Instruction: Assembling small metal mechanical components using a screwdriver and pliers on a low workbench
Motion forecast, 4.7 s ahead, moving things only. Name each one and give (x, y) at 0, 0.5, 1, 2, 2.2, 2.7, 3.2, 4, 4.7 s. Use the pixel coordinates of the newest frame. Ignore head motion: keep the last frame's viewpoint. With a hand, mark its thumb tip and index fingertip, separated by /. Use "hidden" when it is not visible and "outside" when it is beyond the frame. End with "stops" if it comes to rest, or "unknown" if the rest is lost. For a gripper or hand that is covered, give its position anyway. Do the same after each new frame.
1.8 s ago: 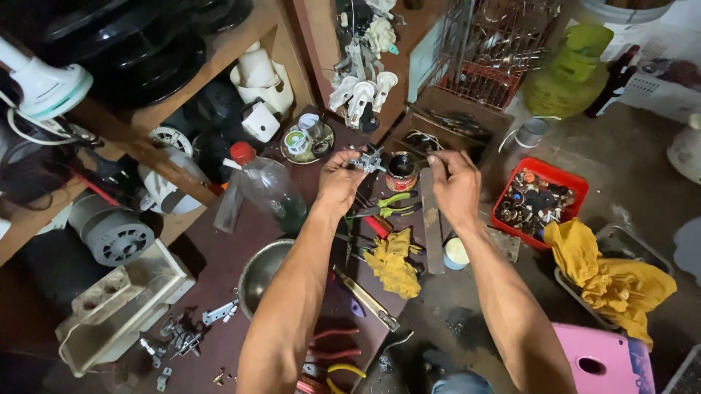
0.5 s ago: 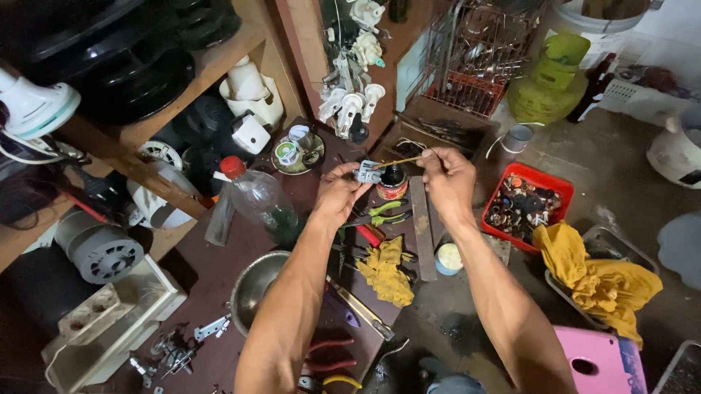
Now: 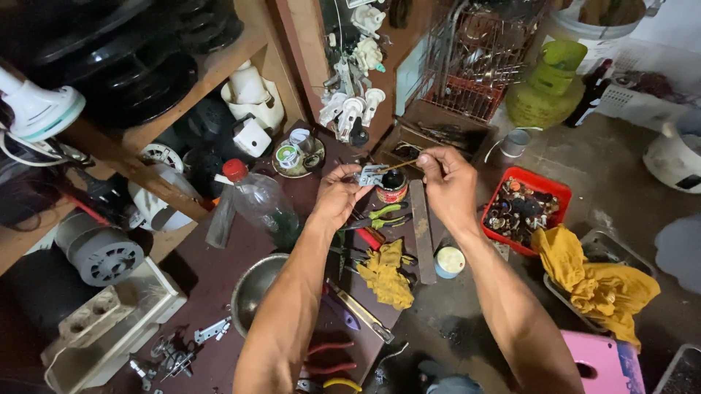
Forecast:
grey metal valve body: (372, 175) (371, 175) (369, 176) (353, 175) (352, 176) (357, 172) (360, 175) (376, 182) (381, 185)
thin wooden stick: (403, 164) (400, 165) (394, 168) (394, 167) (393, 171) (409, 174) (421, 166) (406, 169) (406, 176)
left hand: (363, 185)/(363, 166) (363, 185)/(361, 171) (364, 187)/(357, 176) (350, 187)/(342, 172) (347, 187)/(337, 175) (351, 185)/(346, 172) (360, 185)/(346, 173) (373, 189)/(367, 171) (378, 195)/(373, 177)
right hand: (425, 155)/(422, 155) (410, 161)/(407, 162) (406, 165)/(401, 172) (397, 169)/(397, 167) (396, 173)/(396, 173) (420, 167)/(420, 163) (445, 157)/(441, 160) (428, 151)/(424, 154) (421, 158)/(419, 160)

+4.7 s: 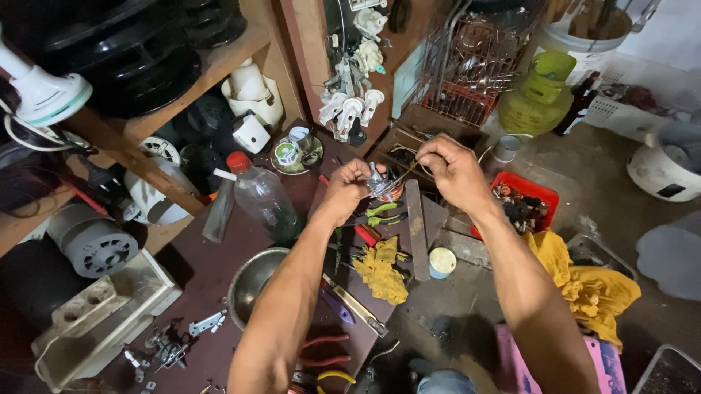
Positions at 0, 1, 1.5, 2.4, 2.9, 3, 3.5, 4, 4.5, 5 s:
grey metal valve body: (379, 183) (377, 185) (378, 184) (377, 178) (354, 177) (348, 191) (259, 317) outside outside outside
thin wooden stick: (404, 174) (407, 170) (408, 171) (413, 167) (406, 164) (398, 161) (412, 164) hidden hidden hidden
left hand: (376, 193)/(372, 175) (371, 194)/(372, 174) (365, 192)/(369, 170) (366, 186)/(362, 169) (341, 195)/(343, 174) (339, 213)/(340, 186) (257, 335)/(260, 299) outside outside outside
right hand: (420, 157)/(417, 159) (427, 151)/(423, 156) (426, 153)/(423, 157) (441, 148)/(436, 153) (432, 154)/(430, 151) (408, 168)/(407, 164) (417, 199)/(432, 182) (425, 275)/(430, 261) (227, 313)/(225, 310) (204, 333)/(200, 319)

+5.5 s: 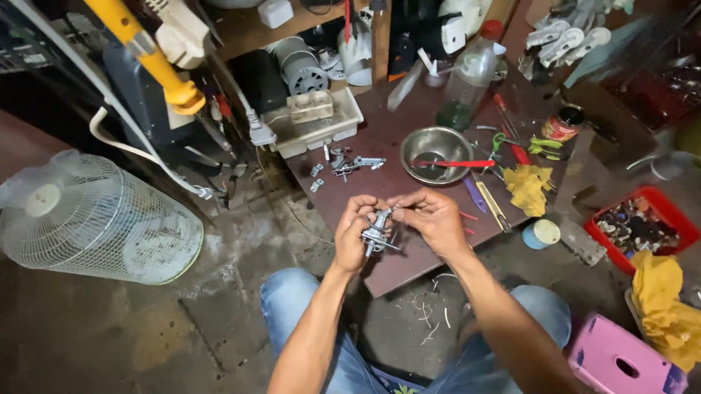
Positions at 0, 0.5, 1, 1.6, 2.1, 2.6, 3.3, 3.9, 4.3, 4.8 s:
grey metal valve body: (377, 233) (380, 226) (339, 214) (367, 233) (371, 239) (372, 240) (372, 242) (319, 215) (327, 216) (334, 217)
round spoked metal ring: (371, 244) (371, 244) (371, 244) (407, 219) (393, 220) (390, 222) (383, 224) (323, 193) (329, 194) (336, 197)
left hand: (370, 218)/(371, 201) (380, 208)/(385, 195) (332, 197)/(337, 192) (366, 218)/(372, 213) (370, 225)/(378, 220) (372, 227)/(379, 224) (373, 225)/(375, 215) (310, 196)/(302, 175) (318, 198)/(312, 175) (325, 198)/(320, 175)
right hand: (392, 214)/(399, 204) (398, 207)/(399, 200) (380, 255)/(377, 244) (419, 222)/(419, 212) (406, 220)/(404, 215) (400, 224)/(401, 218) (393, 231)/(395, 225) (400, 227)/(397, 225) (397, 223)/(395, 222) (396, 230)/(397, 222)

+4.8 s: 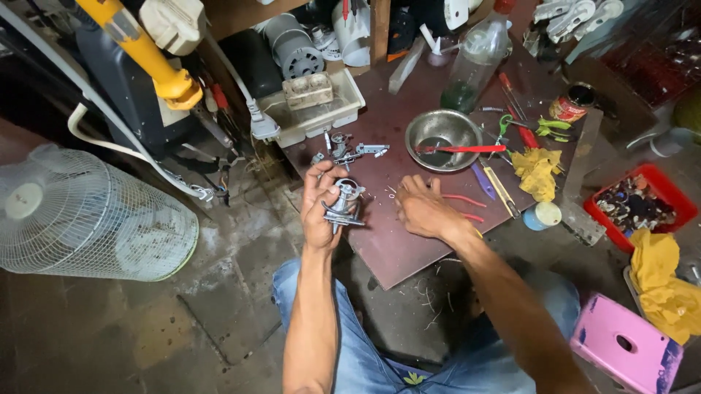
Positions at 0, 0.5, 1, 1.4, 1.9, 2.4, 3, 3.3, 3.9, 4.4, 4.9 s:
grey metal valve body: (344, 209) (365, 222) (365, 222) (367, 221) (352, 217) (297, 206) (311, 204) (326, 207) (324, 205) (347, 201) (378, 207)
round spoked metal ring: (347, 188) (372, 203) (372, 202) (372, 202) (358, 198) (297, 184) (311, 184) (327, 186) (325, 185) (351, 182) (384, 188)
thin metal cotter pin: (392, 195) (392, 195) (392, 195) (392, 195) (392, 195) (392, 195) hidden hidden hidden hidden (406, 206)
left hand: (334, 189)/(327, 165) (363, 206)/(359, 175) (364, 206)/(361, 176) (365, 205)/(362, 178) (345, 200)/(342, 172) (282, 191)/(276, 170) (296, 189)/(288, 168) (312, 190)/(304, 168) (311, 189)/(303, 168) (337, 183)/(333, 162) (374, 188)/(371, 166)
right hand: (403, 218)/(405, 209) (383, 212)/(387, 208) (380, 208)/(382, 204) (376, 206)/(377, 198) (408, 183)/(398, 175) (410, 208)/(410, 202) (365, 205)/(368, 207) (363, 201)/(370, 206) (375, 198)/(377, 198) (371, 201)/(375, 196) (397, 187)/(395, 176)

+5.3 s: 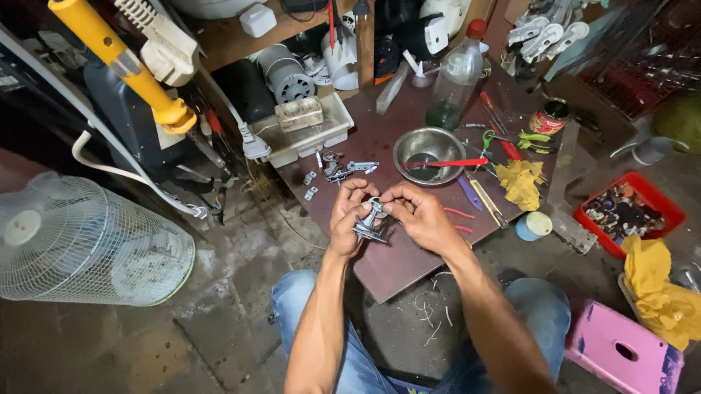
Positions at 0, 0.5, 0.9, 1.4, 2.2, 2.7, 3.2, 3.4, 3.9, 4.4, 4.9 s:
grey metal valve body: (370, 223) (375, 226) (377, 228) (379, 229) (380, 233) stops
round spoked metal ring: (375, 206) (381, 208) (383, 209) (385, 210) (387, 214) stops
thin metal cotter pin: (392, 217) (399, 223) (405, 228) hidden hidden hidden hidden hidden hidden (411, 234) (412, 235)
left hand: (367, 204)/(363, 185) (375, 209)/(369, 186) (378, 210)/(372, 187) (380, 212)/(375, 189) (384, 218)/(381, 193) stops
right hand: (383, 205)/(381, 200) (389, 211)/(389, 203) (394, 212)/(391, 207) (395, 214)/(399, 215) (399, 221)/(404, 224) (401, 219)/(396, 217) (398, 216)/(396, 217) (396, 216)/(394, 213) (396, 216)/(392, 218) (397, 219)/(391, 214) (402, 224)/(399, 220)

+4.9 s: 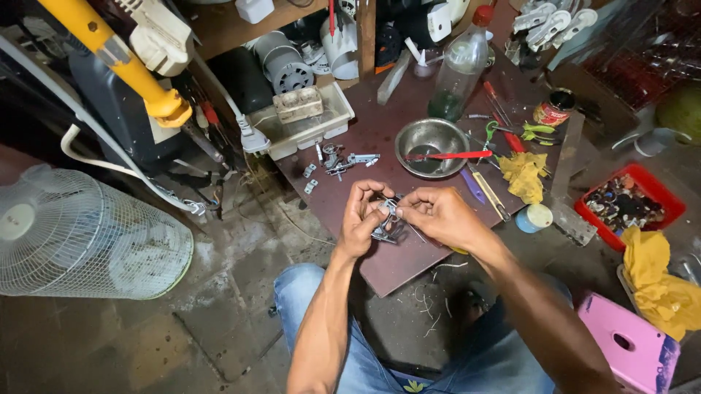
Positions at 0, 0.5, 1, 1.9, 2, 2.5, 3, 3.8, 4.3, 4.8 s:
grey metal valve body: (384, 225) (386, 227) (388, 226) (384, 226) (384, 226) (385, 226) (352, 209) (363, 213) (369, 215) (373, 215)
round spoked metal ring: (390, 208) (391, 208) (391, 207) (390, 207) (387, 208) (390, 208) (357, 193) (374, 198) (383, 200) (386, 200)
red-handled pliers: (472, 212) (472, 212) (472, 212) (472, 212) (472, 212) (472, 212) (472, 212) (441, 207) (430, 213) (428, 216)
left hand: (385, 211)/(380, 189) (386, 210)/(381, 189) (386, 210)/(381, 189) (384, 211)/(379, 191) (383, 211)/(377, 191) (385, 211)/(379, 191) (344, 192)/(340, 176) (344, 182)/(363, 177) (346, 179)/(377, 184) (351, 180)/(380, 187)
right hand: (404, 217)/(400, 213) (401, 209)/(402, 217) (406, 208)/(415, 218) (399, 216)/(409, 225) (398, 210)/(414, 224) (402, 213)/(412, 224) (460, 207)/(463, 206) (448, 230)/(450, 222) (424, 227)/(420, 206) (425, 231)/(423, 210)

